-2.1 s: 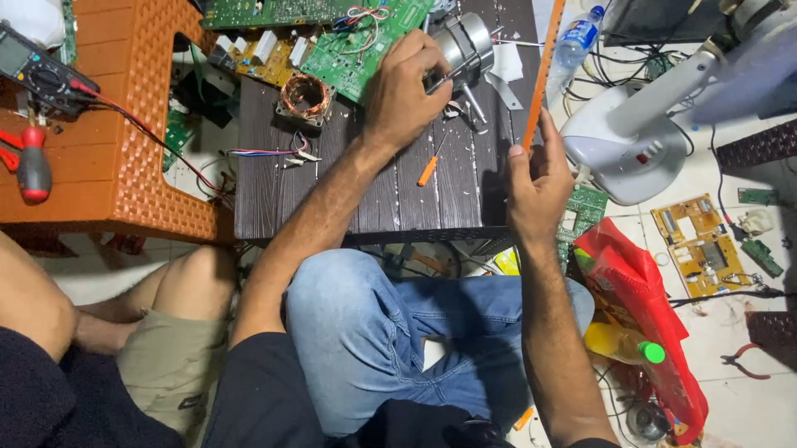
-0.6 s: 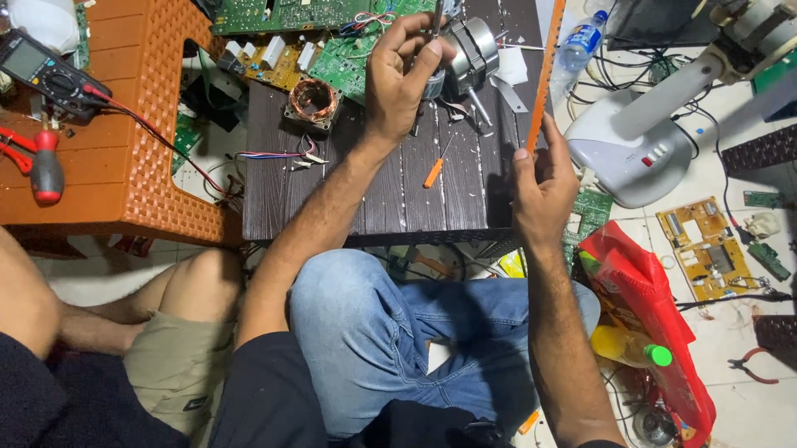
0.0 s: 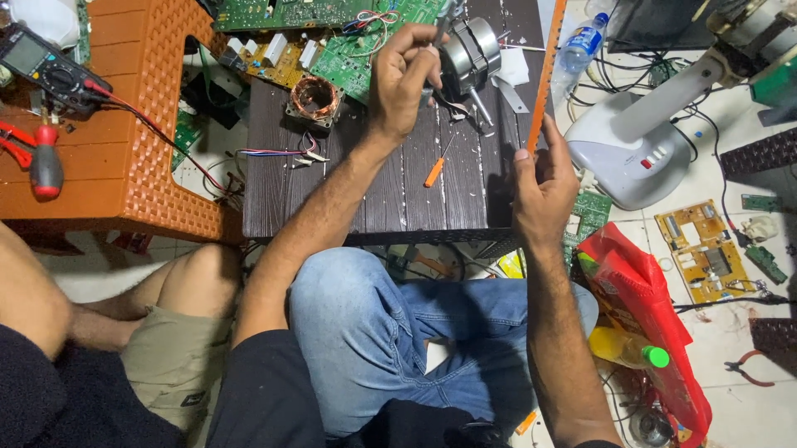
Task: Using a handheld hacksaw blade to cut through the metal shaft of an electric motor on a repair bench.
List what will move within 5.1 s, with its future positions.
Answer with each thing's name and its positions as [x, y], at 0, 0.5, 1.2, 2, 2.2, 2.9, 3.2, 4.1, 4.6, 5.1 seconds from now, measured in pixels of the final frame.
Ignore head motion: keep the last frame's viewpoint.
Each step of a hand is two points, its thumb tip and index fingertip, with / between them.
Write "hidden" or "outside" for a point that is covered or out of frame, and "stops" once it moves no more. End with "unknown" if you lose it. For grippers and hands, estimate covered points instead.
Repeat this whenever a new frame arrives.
orange hacksaw blade: [545, 77] [544, 78] [540, 81] [539, 78] [540, 75] [538, 63] [538, 64] [534, 60] [536, 62] [535, 67]
motor rotor with metal shaft: [431, 68] [433, 75] [429, 78] [411, 91] [409, 90] [402, 99] [395, 98] [407, 86] [414, 75] [419, 79]
left hand: [434, 53]/[442, 43] [441, 62]/[449, 75] [434, 66]/[447, 62] [410, 44]/[428, 45] [402, 29]/[428, 42] [397, 33]/[420, 35] [381, 32]/[408, 26] [388, 28]/[411, 28] [393, 28]/[411, 24] [409, 33]/[417, 22]

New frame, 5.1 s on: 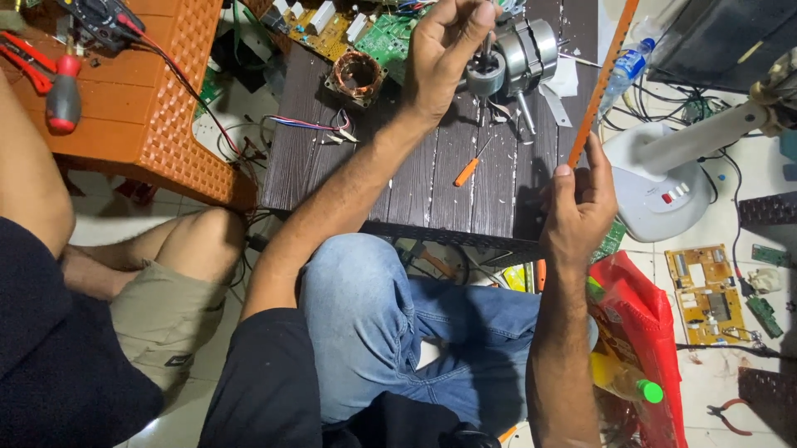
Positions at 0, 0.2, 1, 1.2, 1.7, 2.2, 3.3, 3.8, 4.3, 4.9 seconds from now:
orange hacksaw blade: [601, 82] [601, 86] [597, 85] [600, 87] [594, 102] [591, 112] [576, 105] [589, 121] [585, 123] [585, 132]
motor rotor with metal shaft: [484, 72] [485, 74] [478, 78] [477, 77] [458, 102] [430, 110] [432, 74] [440, 100] [457, 106] [464, 115]
left hand: [487, 22]/[496, 12] [488, 26]/[496, 19] [485, 34]/[493, 60] [471, 26]/[494, 45] [443, 58]/[420, 96] [390, 77]/[390, 113] [389, 75]/[410, 98] [394, 100]/[407, 125] [423, 122]/[424, 132] [407, 139]/[423, 125]

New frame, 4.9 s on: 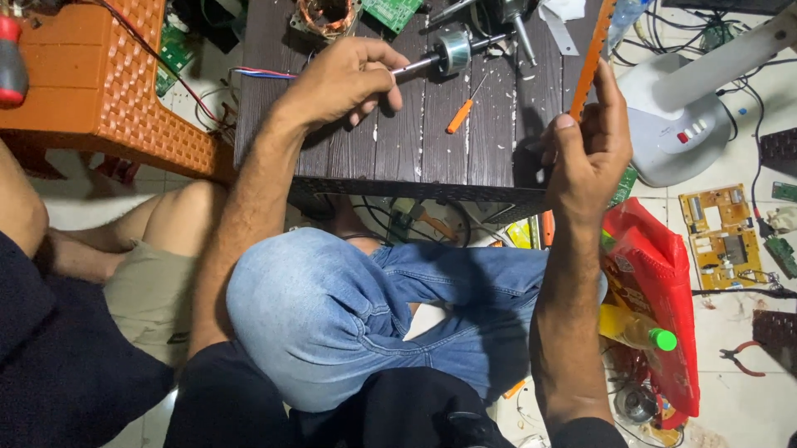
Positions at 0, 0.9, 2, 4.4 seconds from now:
orange hacksaw blade: [593, 57] [519, 129] [430, 122] [472, 220]
motor rotor with metal shaft: [452, 52] [455, 72] [456, 90] [420, 79]
left hand: [390, 86]/[407, 68] [393, 72]/[398, 96] [401, 104]/[395, 110] [396, 68]/[389, 69]
right hand: [563, 119]/[605, 60] [482, 251]/[528, 178] [453, 249]/[456, 196] [449, 298]/[451, 277]

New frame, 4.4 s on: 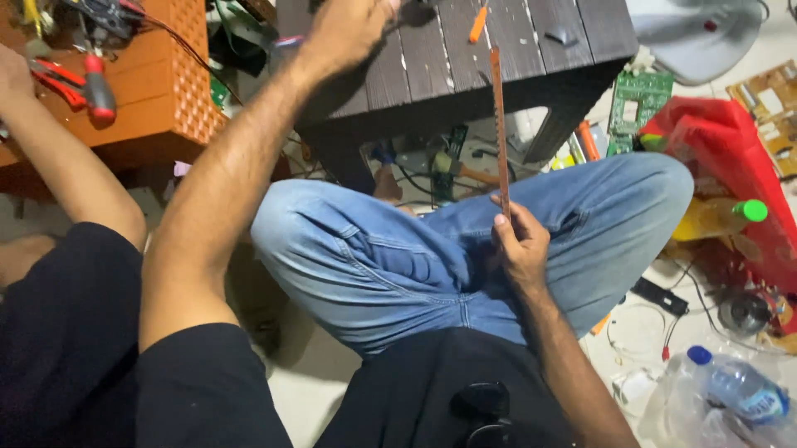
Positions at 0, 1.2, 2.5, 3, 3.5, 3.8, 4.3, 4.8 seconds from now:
orange hacksaw blade: [501, 134] [428, 46] [451, 44] [439, 43] [438, 48] [415, 2] [415, 10] [404, 1]
motor rotor with metal shaft: [417, 6] [438, 4] outside outside outside outside outside outside
left hand: outside/[387, 8] [400, 37]/[396, 43] [412, 12]/[406, 32] [403, 8]/[411, 28] [400, 7]/[409, 36] [404, 11]/[408, 38] outside/[395, 32] outside/[396, 35]
right hand: [497, 219]/[493, 200] [471, 154]/[468, 104] [485, 140]/[487, 106] [478, 142]/[476, 99] [480, 144]/[474, 100] [454, 97]/[444, 49] [459, 107]/[450, 56] [449, 91]/[437, 36]

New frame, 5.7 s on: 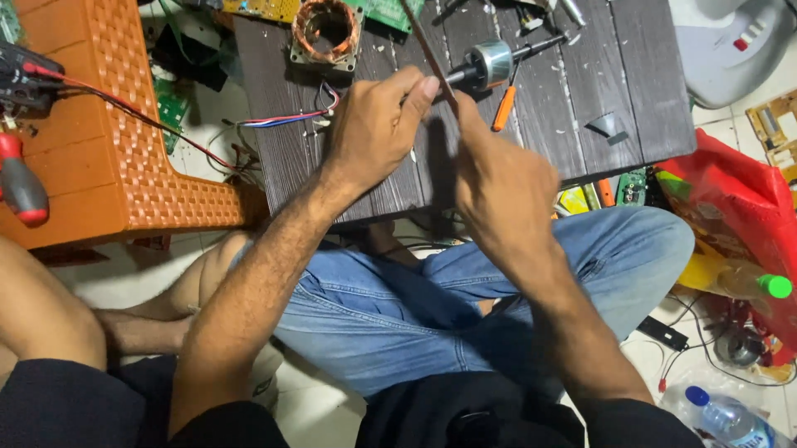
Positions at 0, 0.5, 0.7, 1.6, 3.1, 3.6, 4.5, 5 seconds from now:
orange hacksaw blade: [427, 52] [439, 71] [451, 97] [460, 81] [485, 103] [491, 99] [487, 68] [670, 210]
motor rotor with metal shaft: [489, 65] [492, 63] [496, 76] [509, 63] [522, 61] [531, 61] [535, 64] [514, 24]
left hand: [428, 84]/[416, 113] [429, 85]/[416, 115] [436, 97]/[421, 120] [446, 83]/[429, 112] [460, 90]/[447, 109] [469, 90]/[450, 113] [471, 87]/[449, 113] [440, 51]/[436, 99]
right hand: [472, 162]/[458, 98] [475, 176]/[472, 118] [497, 227]/[493, 171] [490, 182]/[489, 125] [529, 233]/[529, 176] [533, 228]/[532, 170] [509, 189]/[522, 126] [593, 257]/[578, 245]

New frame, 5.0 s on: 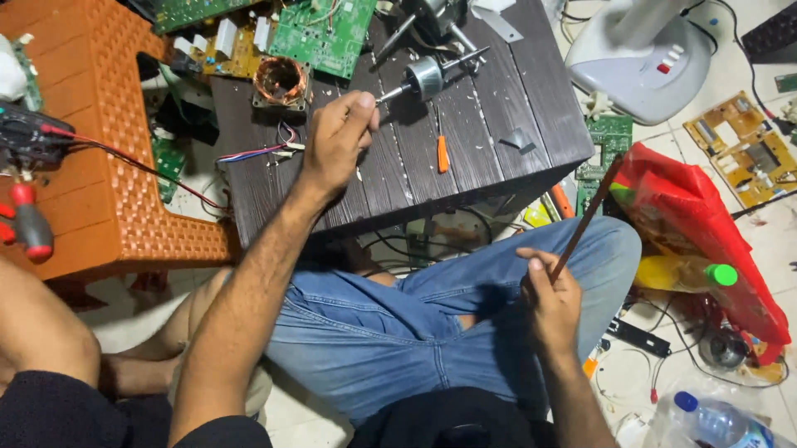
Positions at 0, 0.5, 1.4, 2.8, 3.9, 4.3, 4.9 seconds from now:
orange hacksaw blade: [588, 217] [449, 301] [430, 304] hidden hidden [502, 317] [498, 302]
motor rotor with metal shaft: [423, 78] [428, 79] [428, 78] [446, 84] [420, 24] [432, 28] [432, 18]
left hand: [368, 101]/[374, 138] [375, 102]/[382, 124] [380, 99]/[385, 118] [427, 121]/[410, 128] [411, 57]/[397, 98] [421, 69]/[418, 93] [414, 45]/[410, 87]
right hand: [531, 264]/[520, 256] [453, 314]/[442, 303] [458, 339]/[474, 348] unknown

